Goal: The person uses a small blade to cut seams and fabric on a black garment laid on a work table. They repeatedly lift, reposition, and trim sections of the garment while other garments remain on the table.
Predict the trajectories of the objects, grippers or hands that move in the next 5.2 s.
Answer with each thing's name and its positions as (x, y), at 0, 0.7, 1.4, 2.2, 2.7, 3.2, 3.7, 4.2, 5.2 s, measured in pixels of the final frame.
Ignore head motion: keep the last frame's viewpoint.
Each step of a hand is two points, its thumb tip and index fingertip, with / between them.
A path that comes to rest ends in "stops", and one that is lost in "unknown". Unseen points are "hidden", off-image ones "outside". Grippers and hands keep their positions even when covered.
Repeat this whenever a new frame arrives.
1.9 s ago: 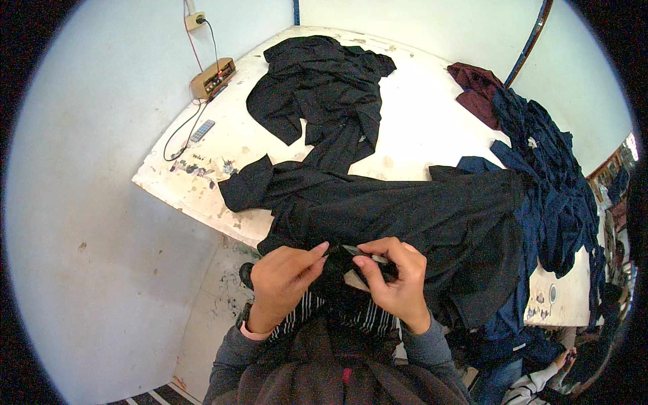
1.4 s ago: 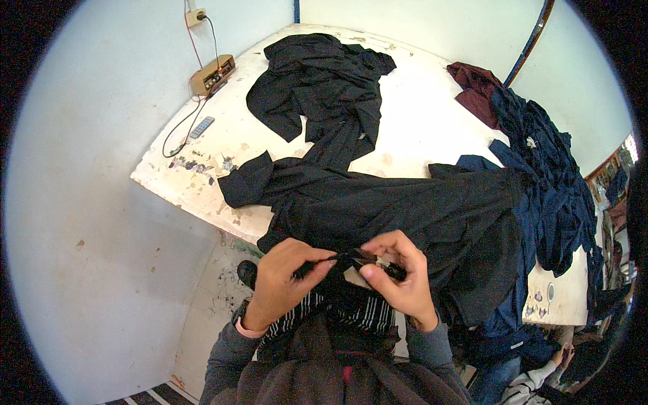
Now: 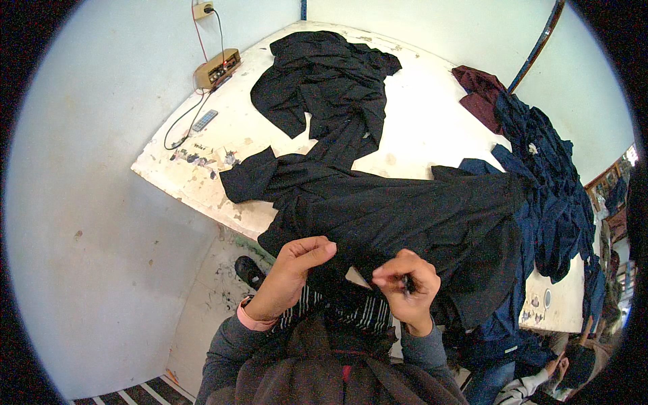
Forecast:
thread snips: (408, 283) (357, 258) (384, 281) (368, 256) (398, 245) (471, 125) (454, 222) (428, 238) (352, 277)
black garment: (397, 221) (399, 223) (398, 221) (398, 220) (398, 216) (400, 223) (371, 224) (371, 229) (386, 201)
left hand: (331, 244)/(337, 248) (334, 248)/(341, 249) (343, 256)/(349, 258) (334, 246)/(343, 247) (350, 260)/(349, 261) (326, 267)/(301, 274) (217, 176)/(236, 171) (214, 188)/(231, 188) (282, 234)/(288, 245)
right hand: (362, 283)/(376, 269) (360, 264)/(364, 252) (364, 267)/(363, 259) (363, 262)/(371, 248) (376, 241)/(383, 233) (453, 115)/(457, 122) (431, 214)/(451, 184) (542, 190)/(537, 186) (331, 263)/(333, 252)

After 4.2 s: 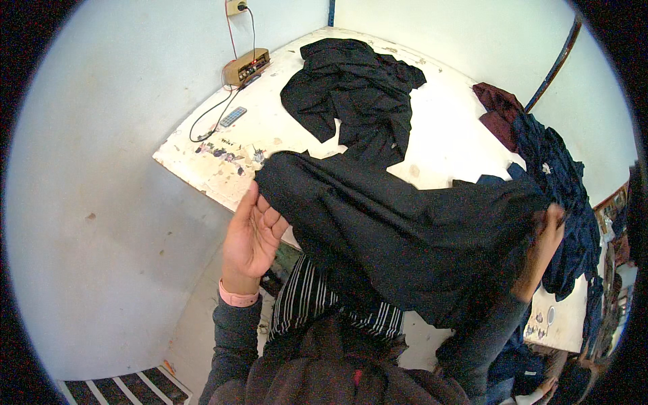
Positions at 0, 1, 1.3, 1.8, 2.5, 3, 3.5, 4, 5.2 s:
thread snips: (448, 247) (379, 280) (383, 265) (360, 259) (443, 258) (545, 223) (476, 195) (481, 261) (414, 287)
black garment: (397, 235) (414, 209) (413, 210) (412, 210) (374, 210) (375, 197) (371, 190) (387, 192) (368, 207)
left hand: (245, 184)/(265, 185) (310, 234)/(316, 245) (306, 230)/(311, 243) (316, 236)/(323, 245) (183, 161)/(195, 160) (201, 148)/(216, 149) (231, 159)/(231, 157) (244, 153)/(227, 146) (364, 283)/(360, 269)
right hand: (553, 208)/(548, 203) (358, 265)/(362, 254) (362, 268)/(381, 252) (356, 266)/(366, 257) (432, 261)/(446, 248) (535, 197)/(539, 195) (466, 192)/(471, 186) (467, 256)/(478, 257) (403, 288)/(413, 276)

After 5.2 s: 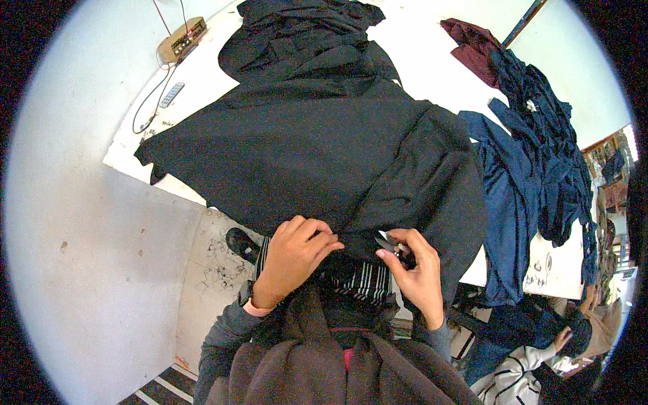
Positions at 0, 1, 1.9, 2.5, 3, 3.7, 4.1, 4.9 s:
thread snips: (395, 249) (328, 241) (362, 263) (353, 264) (352, 259) (358, 258) (461, 228) (441, 188)
black garment: (329, 162) (330, 163) (328, 170) (328, 168) (326, 171) (329, 166) (328, 178) (322, 177)
left hand: (338, 250)/(331, 234) (318, 234)/(311, 233) (318, 251)/(293, 234) (318, 247)/(291, 226) (322, 244)/(288, 221) (324, 253)/(293, 227) (195, 156)/(176, 144) (225, 154)/(221, 142)
right hand: (382, 251)/(393, 236) (329, 248)/(347, 242) (350, 267)/(361, 254) (341, 265)/(356, 252) (339, 261)/(355, 250) (347, 254)/(361, 247) (441, 217)/(453, 214) (487, 100)/(484, 101)

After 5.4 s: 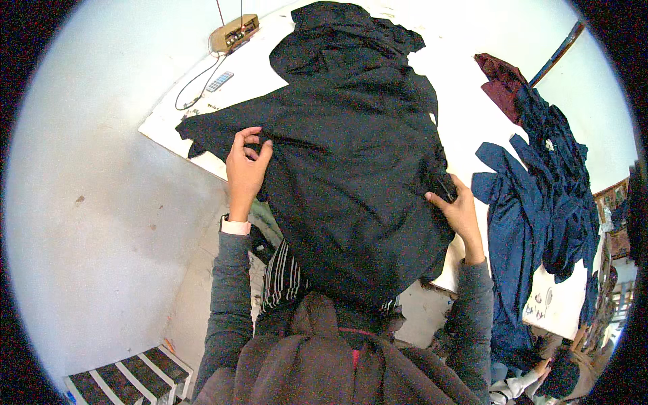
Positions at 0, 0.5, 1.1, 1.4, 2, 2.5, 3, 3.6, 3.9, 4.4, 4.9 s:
thread snips: (447, 188) hidden hidden hidden hidden hidden hidden (434, 323) (411, 150) (425, 105) (413, 86)
black garment: (344, 182) (398, 250) (390, 312) (406, 357) (430, 352) hidden hidden hidden hidden hidden hidden
black garment: (342, 43) (342, 43) (342, 43) (342, 43) (342, 43) (342, 43) (342, 43) (342, 43) (342, 43) (342, 43) (367, 51)
left hand: (267, 143)/(256, 129) (381, 245)/(395, 224) (340, 285)/(352, 261) (310, 200)/(313, 175) (302, 188)/(304, 172) (296, 189)/(300, 179) (304, 192)/(307, 183) (309, 197)/(316, 192) (315, 195)/(320, 187) (309, 203)/(317, 191) (319, 202)/(323, 184)
right hand: (430, 195)/(443, 172) (483, 317)/(519, 274) (411, 346)/(416, 327) (408, 365)/(413, 354) (449, 323)/(453, 316) (432, 277)/(437, 273) (420, 284)/(424, 282) (423, 327)/(418, 327) (403, 160)/(409, 140) (404, 98)/(401, 95) (397, 84)/(400, 81)

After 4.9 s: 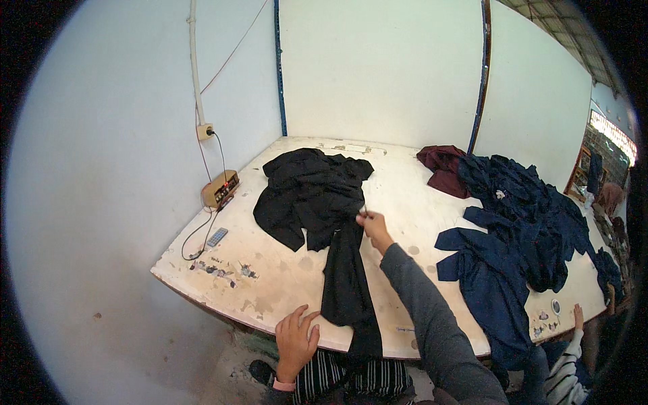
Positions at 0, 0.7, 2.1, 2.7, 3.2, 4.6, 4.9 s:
thread snips: (366, 213) hidden (371, 323) (407, 317) (376, 335) stops
black garment: (322, 202) (338, 266) (323, 290) (324, 296) stops
left hand: (314, 327)/(314, 313) (309, 340)/(299, 319) (293, 332)/(277, 328) (318, 334)/(295, 308) (328, 339)/(287, 308) (334, 340)/(285, 311) (337, 343)/(286, 313)
right hand: (352, 216)/(354, 212) (376, 271)/(371, 254) (364, 332)/(355, 317) (390, 323)/(401, 298) (363, 339)/(368, 326) (364, 331)/(371, 326) (360, 339)/(367, 332)

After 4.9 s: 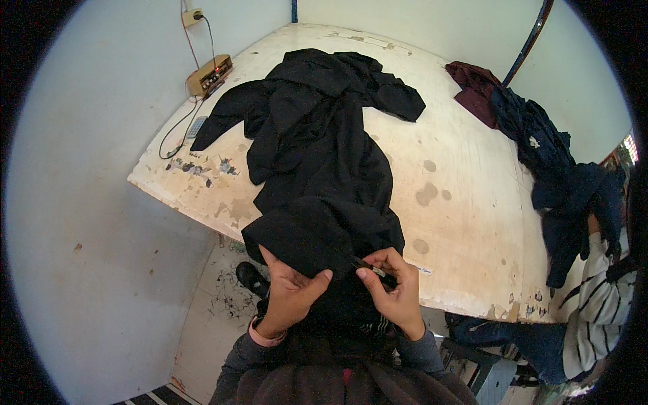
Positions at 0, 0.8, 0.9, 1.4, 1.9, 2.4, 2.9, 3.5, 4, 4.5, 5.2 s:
thread snips: (377, 272) (373, 268) (369, 267) (361, 243) (340, 253) (374, 190) (349, 235) (357, 230) (347, 244) (367, 238) (362, 260)
left hand: (327, 271)/(270, 223) (312, 287)/(294, 253) (296, 291)/(275, 262) (296, 264)/(301, 261) (312, 272)/(307, 256) (291, 245)/(299, 218) (290, 241)/(277, 213) (299, 243)/(309, 249) (310, 250)/(306, 271) (297, 246)/(315, 245) (323, 265)/(325, 252)
right hand: (357, 270)/(367, 263) (366, 271)/(358, 259) (360, 272)/(353, 261) (342, 246)/(351, 227) (319, 261)/(322, 243) (360, 187)/(365, 171) (329, 244)/(326, 223) (331, 234)/(333, 209) (332, 248)/(351, 232) (350, 239)/(372, 229) (342, 267)/(342, 249)

